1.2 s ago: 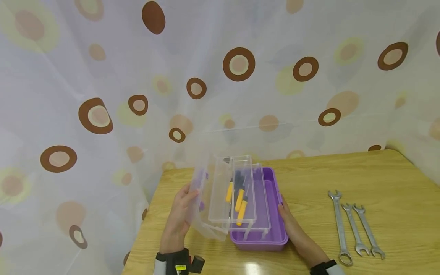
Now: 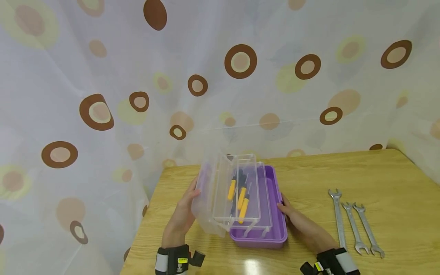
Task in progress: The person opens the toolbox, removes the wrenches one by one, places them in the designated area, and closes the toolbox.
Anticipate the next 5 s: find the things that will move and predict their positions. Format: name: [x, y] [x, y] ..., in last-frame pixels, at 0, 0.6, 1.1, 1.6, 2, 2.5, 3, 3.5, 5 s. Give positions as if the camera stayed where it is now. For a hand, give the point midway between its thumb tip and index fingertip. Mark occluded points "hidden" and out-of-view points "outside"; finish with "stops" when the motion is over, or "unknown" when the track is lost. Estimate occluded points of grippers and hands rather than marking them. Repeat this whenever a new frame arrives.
left hand: [208, 177] [208, 178] [214, 176] [217, 174] [220, 173] [223, 173] [224, 177] [243, 189] [247, 185]

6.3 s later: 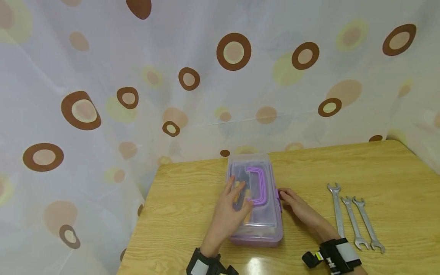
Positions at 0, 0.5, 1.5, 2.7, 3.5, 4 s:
right hand: [281, 189] [280, 189] [279, 190] [294, 181] [285, 180] [283, 180]

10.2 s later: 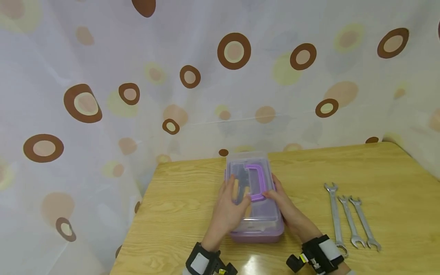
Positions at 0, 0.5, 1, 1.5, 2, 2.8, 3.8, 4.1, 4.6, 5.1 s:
purple toolbox with clear lid: [252, 197] [249, 198] [242, 197] [233, 197] [223, 197] [210, 198] [198, 197] [193, 197] [187, 196] [180, 196]
left hand: [245, 181] [242, 182] [236, 182] [226, 182] [215, 183] [203, 183] [191, 183] [187, 183] [182, 182] [175, 182]
right hand: [271, 180] [268, 181] [261, 181] [252, 181] [241, 181] [230, 181] [217, 181] [213, 180] [207, 180] [202, 180]

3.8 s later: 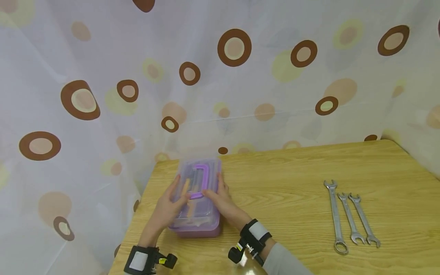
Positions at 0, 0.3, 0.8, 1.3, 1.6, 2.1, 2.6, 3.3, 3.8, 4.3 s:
purple toolbox with clear lid: [198, 196] [193, 195] [187, 195] [180, 194] [178, 195] [173, 195] [169, 195] [164, 194] [160, 194] [158, 195]
left hand: [191, 181] [187, 181] [181, 181] [175, 180] [172, 181] [168, 181] [163, 181] [158, 180] [155, 180] [153, 180]
right hand: [217, 179] [213, 178] [207, 178] [201, 178] unknown

